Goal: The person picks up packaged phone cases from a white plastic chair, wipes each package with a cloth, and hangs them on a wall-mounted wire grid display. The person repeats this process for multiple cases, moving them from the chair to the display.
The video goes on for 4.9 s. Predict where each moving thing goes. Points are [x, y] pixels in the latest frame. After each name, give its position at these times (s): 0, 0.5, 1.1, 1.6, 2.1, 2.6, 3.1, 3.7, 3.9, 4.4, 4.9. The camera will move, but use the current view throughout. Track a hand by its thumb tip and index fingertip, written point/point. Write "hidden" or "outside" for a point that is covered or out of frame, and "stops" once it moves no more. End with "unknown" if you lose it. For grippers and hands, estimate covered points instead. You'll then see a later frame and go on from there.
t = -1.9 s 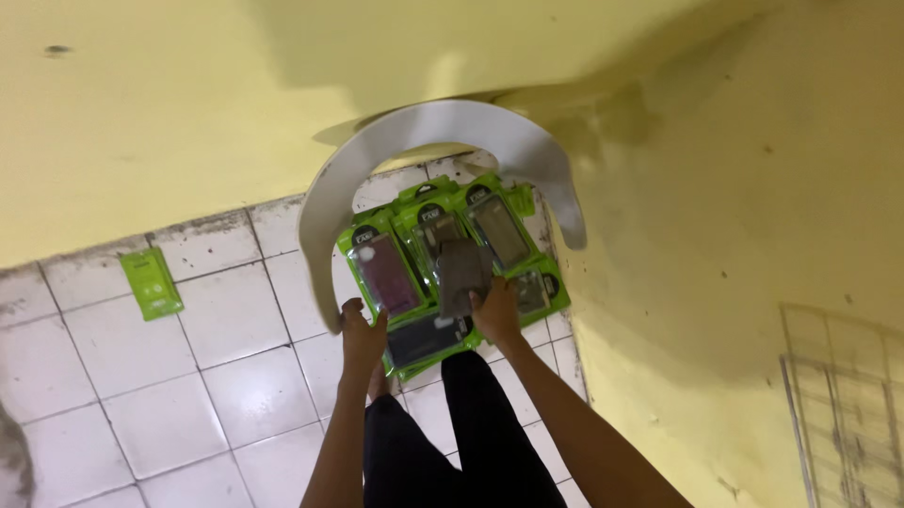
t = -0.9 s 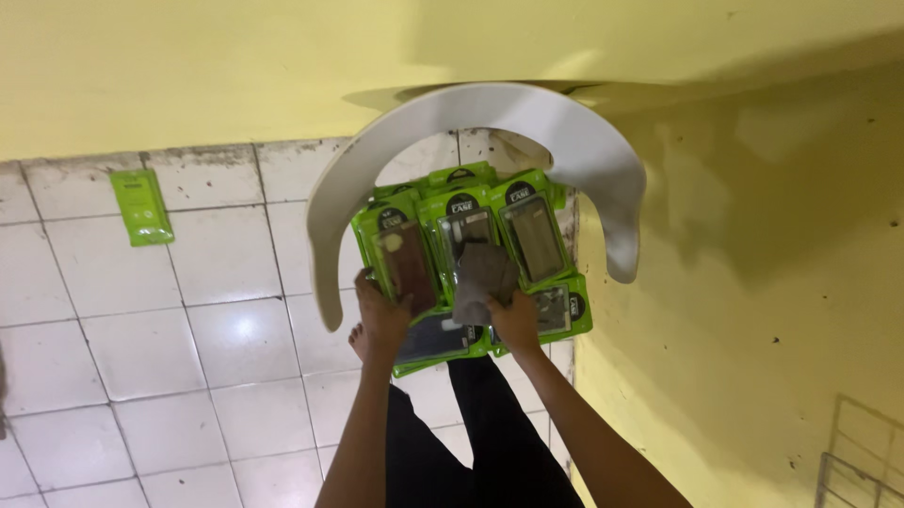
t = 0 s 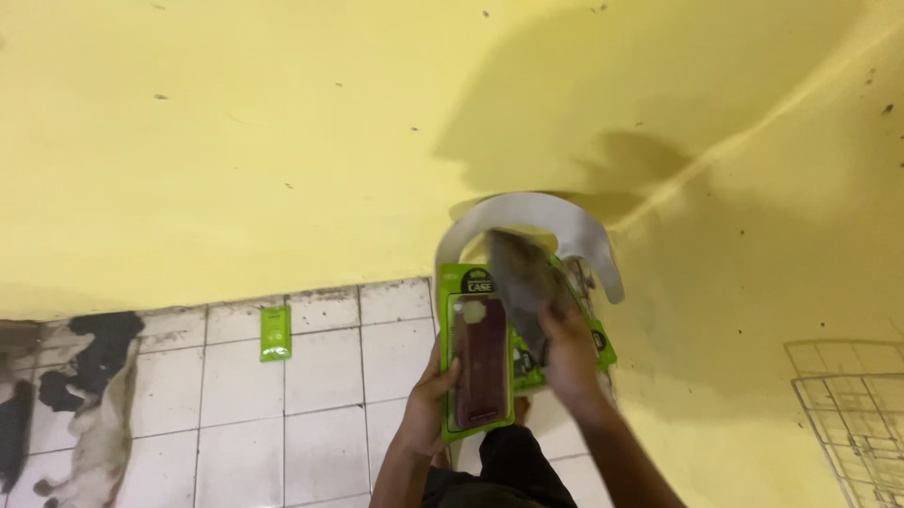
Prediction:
gray-brown wiping cloth: [523, 286] [409, 368] [497, 345] [638, 290] [374, 397] [513, 415] [529, 349] [508, 327] [508, 323] [539, 315] [539, 315]
maroon phone case in green package: [476, 350] [426, 340] [462, 392] [415, 389] [381, 343] [458, 345] [436, 385] [444, 396] [435, 413] outside outside
left hand: [456, 363]/[461, 326] [390, 376]/[423, 344] [448, 378]/[441, 324] [361, 377]/[416, 340] [357, 361]/[383, 319] [437, 345]/[395, 320] [422, 369]/[417, 363] [433, 386]/[429, 381] [421, 411]/[417, 400] outside/[338, 498] outside
right hand: [548, 300]/[540, 273] [432, 435]/[395, 374] [479, 394]/[469, 360] [643, 347]/[615, 312] [400, 453]/[381, 395] [492, 407]/[490, 389] [536, 350]/[538, 340] [526, 334]/[531, 313] [529, 342]/[533, 325] [385, 478]/[376, 451] outside

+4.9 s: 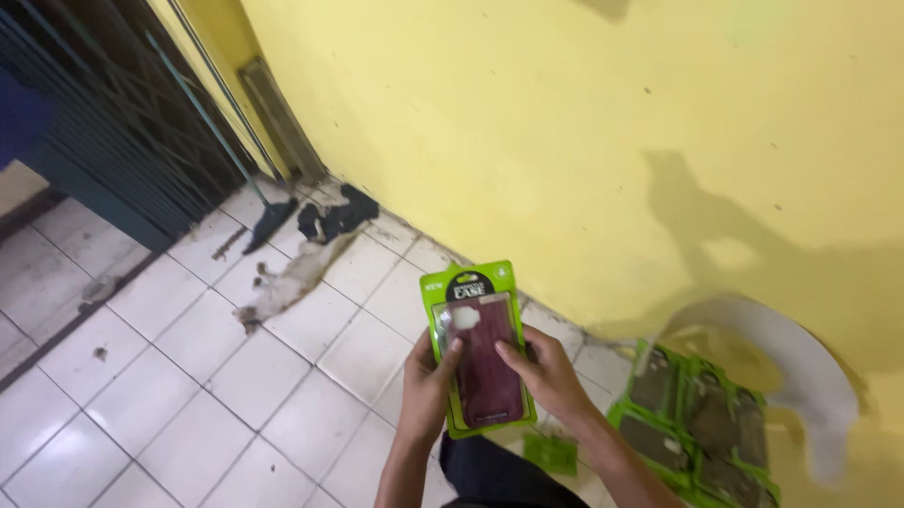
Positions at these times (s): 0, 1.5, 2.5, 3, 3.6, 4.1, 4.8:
maroon phone case in green package: [479, 350] outside outside outside hidden hidden hidden
left hand: [459, 344]/[460, 322] outside outside [727, 82]/[763, 21] [687, 361]/[694, 357] [706, 412]/[705, 404] [712, 395]/[704, 381]
right hand: [499, 348]/[490, 340] outside outside [840, 130]/outside [794, 450]/[819, 439] [752, 475]/[769, 460] [750, 429]/[754, 416]

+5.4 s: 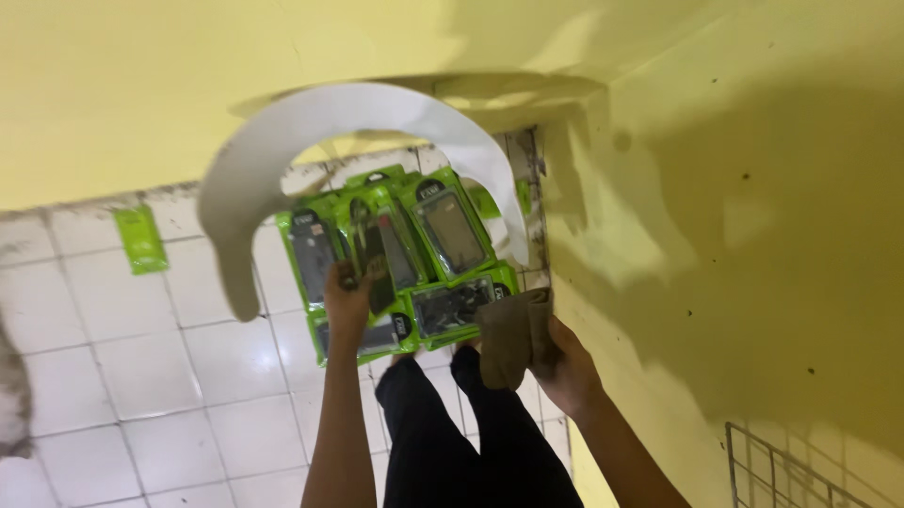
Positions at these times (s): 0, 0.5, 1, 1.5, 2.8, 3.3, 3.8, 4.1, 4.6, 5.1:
gray-brown wiping cloth: [514, 339] [404, 476] outside outside outside outside outside [410, 452] [400, 327] [408, 312]
Batman phone case in green package: [373, 257] [389, 432] outside outside outside outside [305, 469] [302, 444] [346, 434] [336, 474]
left hand: [371, 277]/[354, 266] [366, 468]/[400, 413] outside outside outside outside [241, 507]/[247, 448] [244, 458]/[249, 418] [304, 425]/[318, 396] [292, 463]/[313, 440]
right hand: [557, 320]/[534, 322] outside/[432, 469] outside outside outside outside outside [418, 477]/[405, 422] [412, 324]/[411, 309] [441, 339]/[443, 327]

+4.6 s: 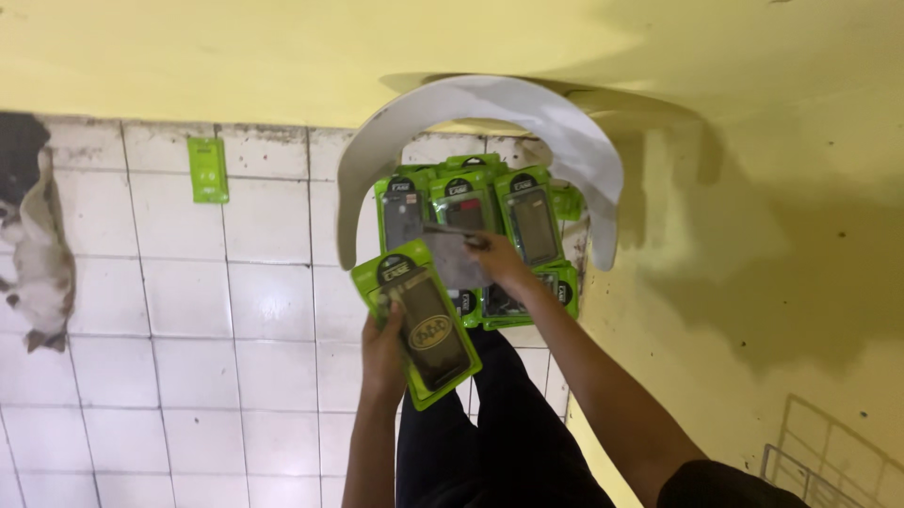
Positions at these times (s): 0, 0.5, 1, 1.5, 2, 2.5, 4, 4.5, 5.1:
gray-brown wiping cloth: [455, 257] [466, 246] [527, 219] stops
Batman phone case in green package: [420, 325] [401, 362] [313, 482] outside outside outside hidden hidden hidden
left hand: [395, 305]/[402, 289] [376, 341]/[388, 329] [270, 471]/[288, 443] outside outside unknown
right hand: [467, 254]/[465, 243] [489, 273]/[489, 266] [318, 458]/[326, 443] outside outside outside unknown

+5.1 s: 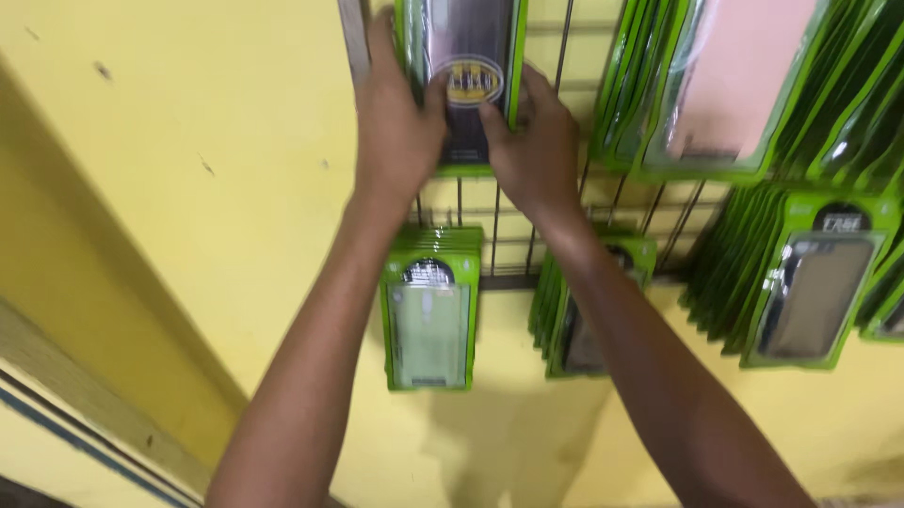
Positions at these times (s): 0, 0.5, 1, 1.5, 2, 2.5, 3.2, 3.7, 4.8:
gray-brown wiping cloth: [903, 480] [903, 480] [903, 480] [903, 480] [903, 480] [903, 480] [903, 480] [903, 480] outside
left hand: [437, 79]/[390, 10] [383, 353]/[367, 319] outside/[619, 499] outside outside outside outside outside outside
right hand: [483, 102]/[501, 61] [554, 370]/[538, 344] outside outside outside outside outside outside outside

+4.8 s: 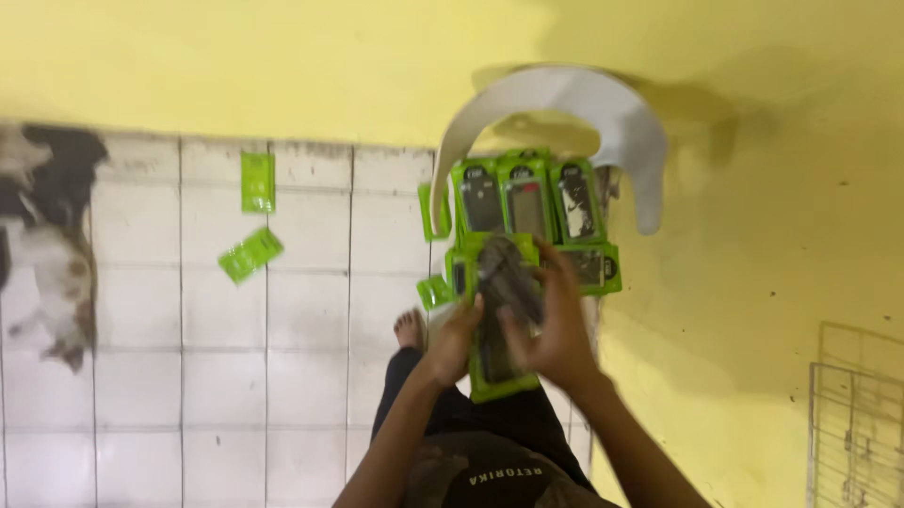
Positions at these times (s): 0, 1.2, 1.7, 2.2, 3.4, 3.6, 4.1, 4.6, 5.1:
gray-brown wiping cloth: [508, 282] [515, 346] [642, 264] [508, 299] [538, 195] [522, 208] [544, 247] [544, 247] hidden
smoky translucent phone case in green package: [501, 325] [474, 312] [451, 328] [484, 344] [460, 320] [461, 328] [475, 389] [296, 500] [88, 478]
left hand: [475, 301]/[483, 288] [472, 389]/[528, 352] [422, 336]/[440, 298] [455, 348]/[466, 307] [423, 287]/[476, 261] [450, 283]/[481, 263] [460, 388]/[445, 353] outside outside
right hand: [514, 305]/[528, 266] [552, 319]/[508, 305] [633, 353]/[609, 332] [514, 371]/[537, 313] [531, 219]/[540, 198] [525, 232]/[532, 207] [520, 339]/[500, 329] outside outside

